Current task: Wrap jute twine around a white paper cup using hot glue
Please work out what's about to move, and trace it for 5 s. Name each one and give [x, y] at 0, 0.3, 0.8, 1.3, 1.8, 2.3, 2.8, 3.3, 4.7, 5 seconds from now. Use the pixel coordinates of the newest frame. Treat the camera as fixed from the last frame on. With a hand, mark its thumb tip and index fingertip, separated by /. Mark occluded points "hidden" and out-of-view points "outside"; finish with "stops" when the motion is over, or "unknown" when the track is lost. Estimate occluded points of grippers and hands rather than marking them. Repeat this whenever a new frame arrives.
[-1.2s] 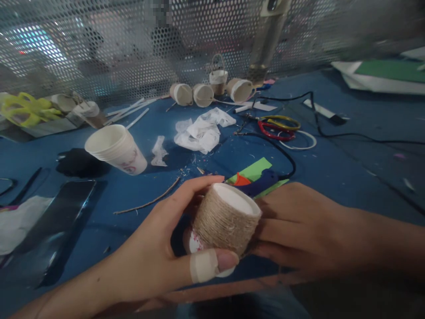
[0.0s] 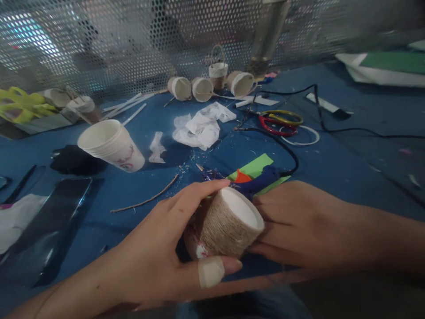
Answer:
twine-wrapped white paper cup: [226, 227] [225, 227] [227, 228] [228, 229] [228, 229] [227, 229] [227, 230] [228, 229] [215, 215] [219, 219]
left hand: [229, 260]/[232, 186] [216, 259]/[233, 186] [225, 260]/[234, 189] [223, 259]/[238, 190] [221, 260]/[234, 191] [221, 256]/[237, 191] [221, 255]/[236, 189] [223, 261]/[238, 192] [217, 244]/[212, 168] [222, 246]/[215, 173]
right hand: [250, 242]/[260, 244] [248, 241]/[262, 243] [246, 242]/[261, 244] [249, 234]/[262, 244] [248, 233]/[265, 245] [251, 236]/[271, 248] [252, 236]/[272, 248] [253, 232]/[267, 246] unknown

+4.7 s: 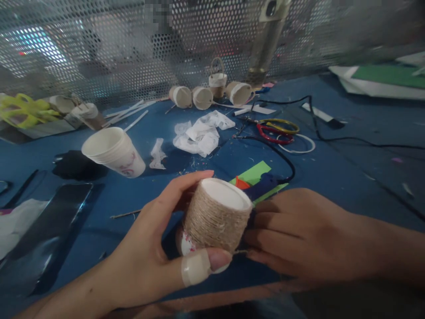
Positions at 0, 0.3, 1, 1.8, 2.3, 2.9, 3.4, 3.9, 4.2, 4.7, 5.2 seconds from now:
twine-wrapped white paper cup: [214, 222] [218, 226] [227, 238] [231, 243] stops
left hand: [216, 252]/[212, 176] [221, 253]/[215, 181] [229, 296]/[230, 191] [227, 289]/[234, 197] [225, 290]/[237, 198] [222, 291]/[239, 198] [225, 290]/[240, 199] [219, 286]/[236, 199] [226, 298]/[244, 195] [229, 300]/[247, 197] [226, 279]/[231, 199]

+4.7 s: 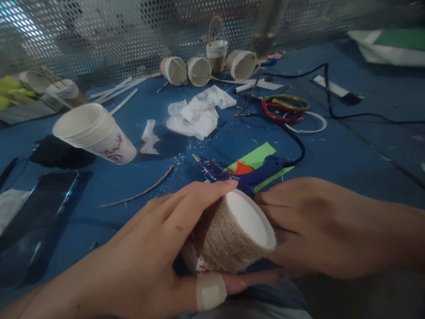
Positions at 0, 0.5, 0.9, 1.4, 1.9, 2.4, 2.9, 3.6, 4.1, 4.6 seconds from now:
twine-wrapped white paper cup: [233, 233] [231, 231] [231, 231] [232, 231] [232, 232] [229, 232] [225, 227] [211, 211] [216, 220] [215, 221]
left hand: [228, 290]/[251, 181] [224, 269]/[231, 184] [225, 272]/[232, 183] [227, 272]/[234, 184] [240, 276]/[241, 186] [236, 277]/[241, 183] [220, 266]/[230, 177] [220, 237]/[206, 158] [230, 241]/[211, 165] [240, 244]/[211, 165]
right hand: [260, 241]/[281, 253] [255, 227]/[270, 246] [253, 227]/[269, 245] [258, 226]/[275, 248] [258, 229]/[277, 250] [254, 225]/[272, 245] [251, 226]/[258, 238] [270, 229]/[263, 224] [271, 217]/[270, 220] [272, 222]/[271, 221]

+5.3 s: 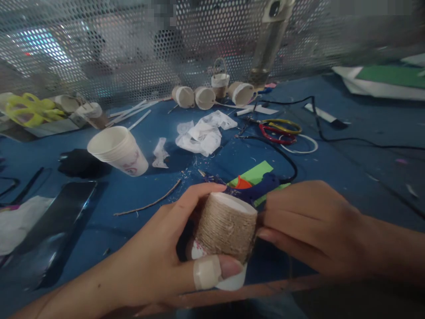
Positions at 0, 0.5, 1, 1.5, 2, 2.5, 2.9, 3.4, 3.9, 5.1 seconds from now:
long strand of jute twine: [255, 237] [252, 233] [251, 234] [251, 237] [252, 243] [253, 244] [254, 246] [256, 248] [256, 248] [252, 241]
left hand: [229, 256]/[228, 193] [241, 252]/[225, 194] [239, 250]/[225, 192] [229, 253]/[227, 193] [227, 259]/[230, 195] [234, 263]/[230, 196] [233, 274]/[233, 197] [229, 270]/[231, 193] [235, 272]/[231, 197] [224, 254]/[229, 193]
right hand: [261, 230]/[272, 239] [256, 225]/[270, 236] [254, 226]/[267, 237] [253, 227]/[269, 240] [254, 231]/[272, 244] [253, 230]/[273, 246] [253, 233]/[274, 246] [254, 234]/[278, 249] [256, 235]/[284, 251] [257, 229]/[268, 240]

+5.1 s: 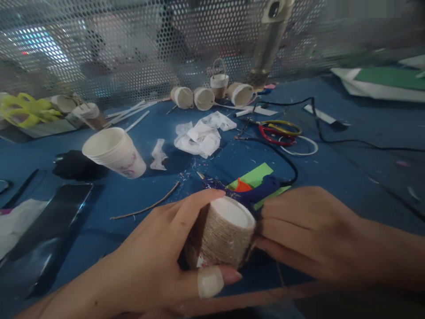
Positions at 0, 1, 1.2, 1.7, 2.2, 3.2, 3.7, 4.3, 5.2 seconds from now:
twine-wrapped white paper cup: [222, 236] [224, 236] [224, 236] [224, 236] [223, 235] [226, 238] [229, 238] stops
long strand of jute twine: [252, 247] [252, 250] [252, 250] [251, 250] [251, 250] [252, 254] [253, 255] [256, 259] hidden
left hand: [224, 261]/[228, 197] [226, 267]/[231, 201] [224, 264]/[230, 200] [227, 264]/[229, 200] [234, 271]/[229, 200] [234, 270]/[229, 203] [234, 273]/[228, 201] [238, 276]/[230, 204] [238, 282]/[232, 202]
right hand: [258, 236]/[269, 246] [259, 241]/[272, 249] [256, 237]/[271, 246] [255, 238]/[272, 249] [256, 239]/[271, 248] [253, 238]/[269, 249] [250, 235]/[267, 249] [250, 239]/[267, 252] [253, 235]/[284, 259]

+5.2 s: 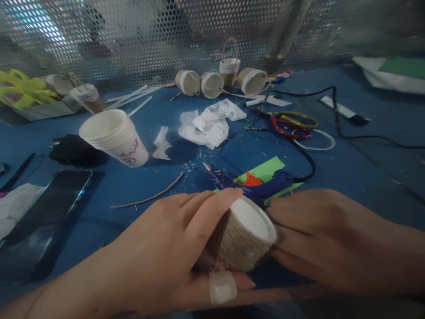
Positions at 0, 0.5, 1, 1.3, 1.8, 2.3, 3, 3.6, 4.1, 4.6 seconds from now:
left hand: [247, 281]/[244, 196] [249, 280]/[243, 196] [251, 285]/[242, 197] [249, 280]/[240, 195] [249, 281]/[240, 196] [249, 284]/[241, 195] [248, 282]/[240, 198] [250, 283]/[240, 200] [252, 279]/[241, 199] [257, 279]/[242, 200]
right hand: [266, 233]/[298, 259] [273, 240]/[294, 260] [278, 246]/[286, 256] [277, 243]/[288, 254] [274, 243]/[293, 257] [275, 242]/[289, 256] [272, 234]/[292, 257] [272, 239]/[291, 256] [271, 237]/[290, 257] [271, 239]/[285, 257]

